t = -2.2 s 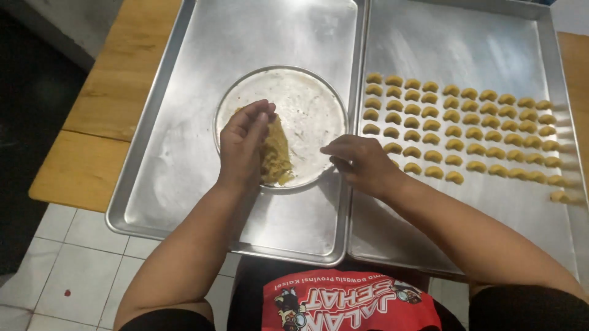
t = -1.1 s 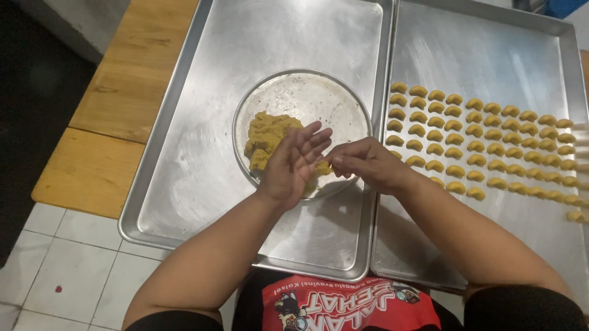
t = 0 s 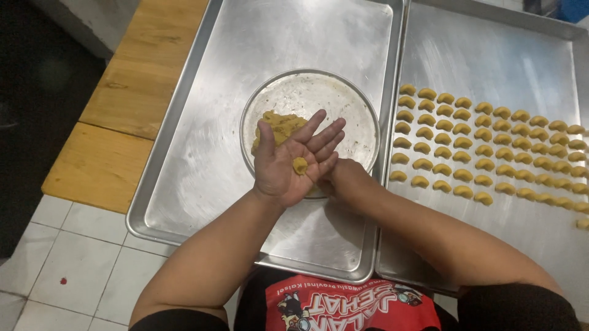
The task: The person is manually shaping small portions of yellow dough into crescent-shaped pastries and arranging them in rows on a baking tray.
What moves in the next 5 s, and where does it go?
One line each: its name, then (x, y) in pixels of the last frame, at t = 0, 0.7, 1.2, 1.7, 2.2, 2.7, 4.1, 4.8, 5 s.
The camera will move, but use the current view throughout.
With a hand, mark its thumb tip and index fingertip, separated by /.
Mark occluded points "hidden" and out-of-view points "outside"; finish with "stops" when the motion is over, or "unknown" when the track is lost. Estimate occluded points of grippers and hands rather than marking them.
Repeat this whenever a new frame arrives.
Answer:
small yellow dough piece: (300, 165) (323, 179) hidden hidden hidden hidden (295, 162) (326, 180) (332, 186)
left hand: (250, 124)/(322, 111) (273, 135)/(338, 128) (309, 180)/(363, 166) (361, 223)/(405, 153) (389, 150)/(464, 163) (374, 150)/(435, 158) (240, 128)/(311, 110) (286, 141)/(343, 133) (296, 143)/(357, 136)
right hand: (323, 189)/(319, 184) (322, 161)/(327, 111) (320, 210)/(344, 127) (379, 256)/(404, 167) (387, 267)/(412, 189) (408, 229)/(431, 144) (309, 190)/(310, 181) (337, 175)/(332, 174) (336, 181)/(343, 170)

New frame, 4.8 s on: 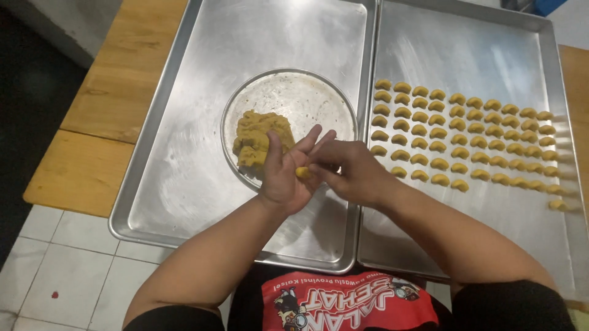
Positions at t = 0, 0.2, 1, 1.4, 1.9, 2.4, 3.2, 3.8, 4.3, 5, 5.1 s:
small yellow dough piece: (302, 172) (308, 177) hidden hidden hidden hidden hidden (432, 192) (490, 225) (559, 205) (549, 201)
left hand: (261, 135)/(319, 126) (270, 137)/(331, 129) (386, 140)/(447, 132) (425, 143)/(498, 165) (425, 138)/(491, 155) (434, 140)/(493, 141) (392, 202)/(464, 155) (398, 141)/(459, 158) (526, 183)/(507, 173) (561, 207)/(524, 197) (561, 206)/(523, 197)
right hand: (311, 166)/(306, 165) (310, 172)/(316, 161) (377, 263)/(405, 175) (403, 259)/(454, 169) (400, 232)/(445, 171) (421, 220)/(482, 154) (415, 215)/(472, 151) (442, 204)/(462, 182) (485, 231)/(492, 222) (558, 206)/(569, 201) (551, 202)/(557, 198)

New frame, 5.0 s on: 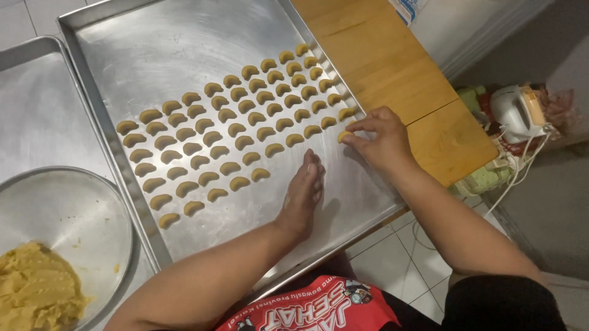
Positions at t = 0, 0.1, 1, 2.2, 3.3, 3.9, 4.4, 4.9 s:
left hand: (310, 164)/(309, 154) (310, 164)/(309, 154) (312, 163)/(310, 159) outside outside/(44, 249) outside outside outside
right hand: (345, 139)/(349, 129) (343, 135)/(346, 127) (332, 142)/(344, 134) (81, 300)/(47, 304) outside/(19, 323) outside outside outside

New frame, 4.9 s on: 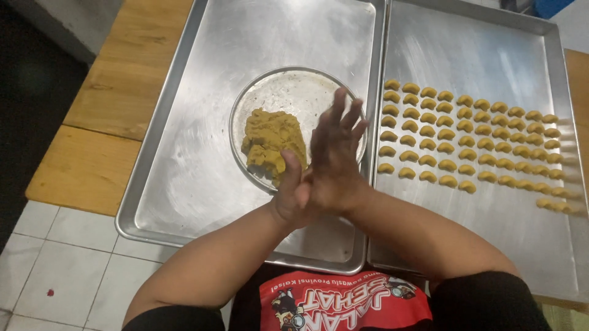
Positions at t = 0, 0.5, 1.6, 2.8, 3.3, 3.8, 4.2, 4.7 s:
small yellow dough piece: hidden hidden hidden hidden (473, 195) (497, 210) (513, 222) (551, 204)
left hand: (285, 166)/(329, 132) (277, 141)/(345, 133) (430, 154)/(481, 144) (472, 202)/(532, 162) (436, 140)/(509, 164) (491, 160)/(500, 158) (563, 191)/(531, 175) (573, 194)/(530, 188)
right hand: (297, 200)/(310, 114) (290, 235)/(301, 148) (468, 221)/(536, 141) (484, 231)/(552, 164) (529, 173)/(583, 142) (483, 215)/(492, 200) (496, 224)/(500, 213) (545, 205)/(552, 200)

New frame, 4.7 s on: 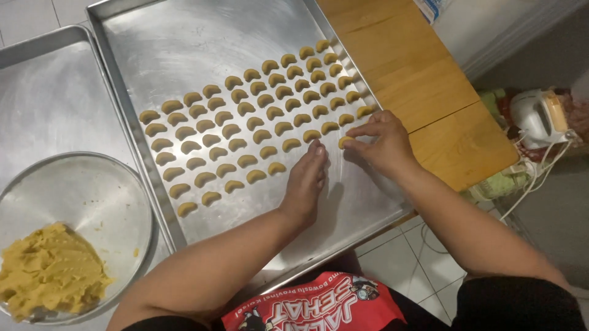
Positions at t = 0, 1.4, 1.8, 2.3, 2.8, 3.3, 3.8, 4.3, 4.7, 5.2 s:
small yellow dough piece: hidden hidden hidden hidden (102, 264) (34, 325) (76, 302) (120, 277) (159, 256) hidden
left hand: (319, 145)/(317, 141) (254, 182)/(258, 159) outside outside outside outside/(48, 244) outside/(66, 220) (22, 290)/(79, 243) (76, 243)/(164, 192) (84, 232)/(139, 206)
right hand: (346, 142)/(351, 133) (289, 150)/(285, 139) (142, 244)/(116, 249) (94, 288)/(67, 292) (105, 273)/(97, 258) (39, 330)/outside (52, 313)/(29, 230) (124, 285)/(92, 187) (152, 256)/(131, 165) (138, 276)/(120, 169)

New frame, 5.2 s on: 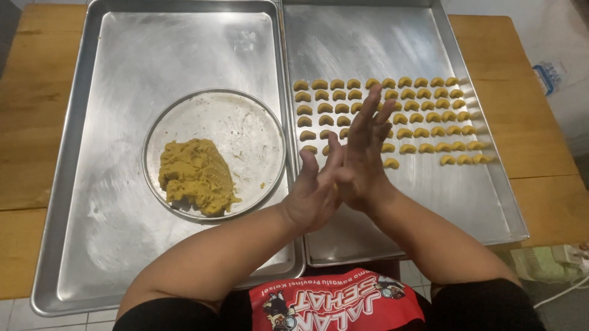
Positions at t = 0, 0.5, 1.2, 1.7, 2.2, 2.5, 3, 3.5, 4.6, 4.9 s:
small yellow dough piece: hidden hidden hidden hidden hidden (330, 178) (383, 200) (435, 180) (429, 161) (431, 160)
left hand: (285, 148)/(334, 144) (294, 161)/(347, 130) (296, 153)/(337, 134) (309, 193)/(354, 132) (294, 142)/(360, 127) (289, 137)/(352, 134) (397, 153)/(396, 132) (448, 157)/(428, 140) (445, 148)/(427, 153) (445, 145)/(421, 143)
right hand: (338, 191)/(361, 107) (333, 211)/(376, 123) (323, 209)/(346, 136) (339, 183)/(365, 112) (323, 171)/(362, 112) (344, 164)/(355, 136) (383, 207)/(381, 193) (435, 183)/(435, 174) (437, 164)/(439, 160) (449, 155)/(455, 142)

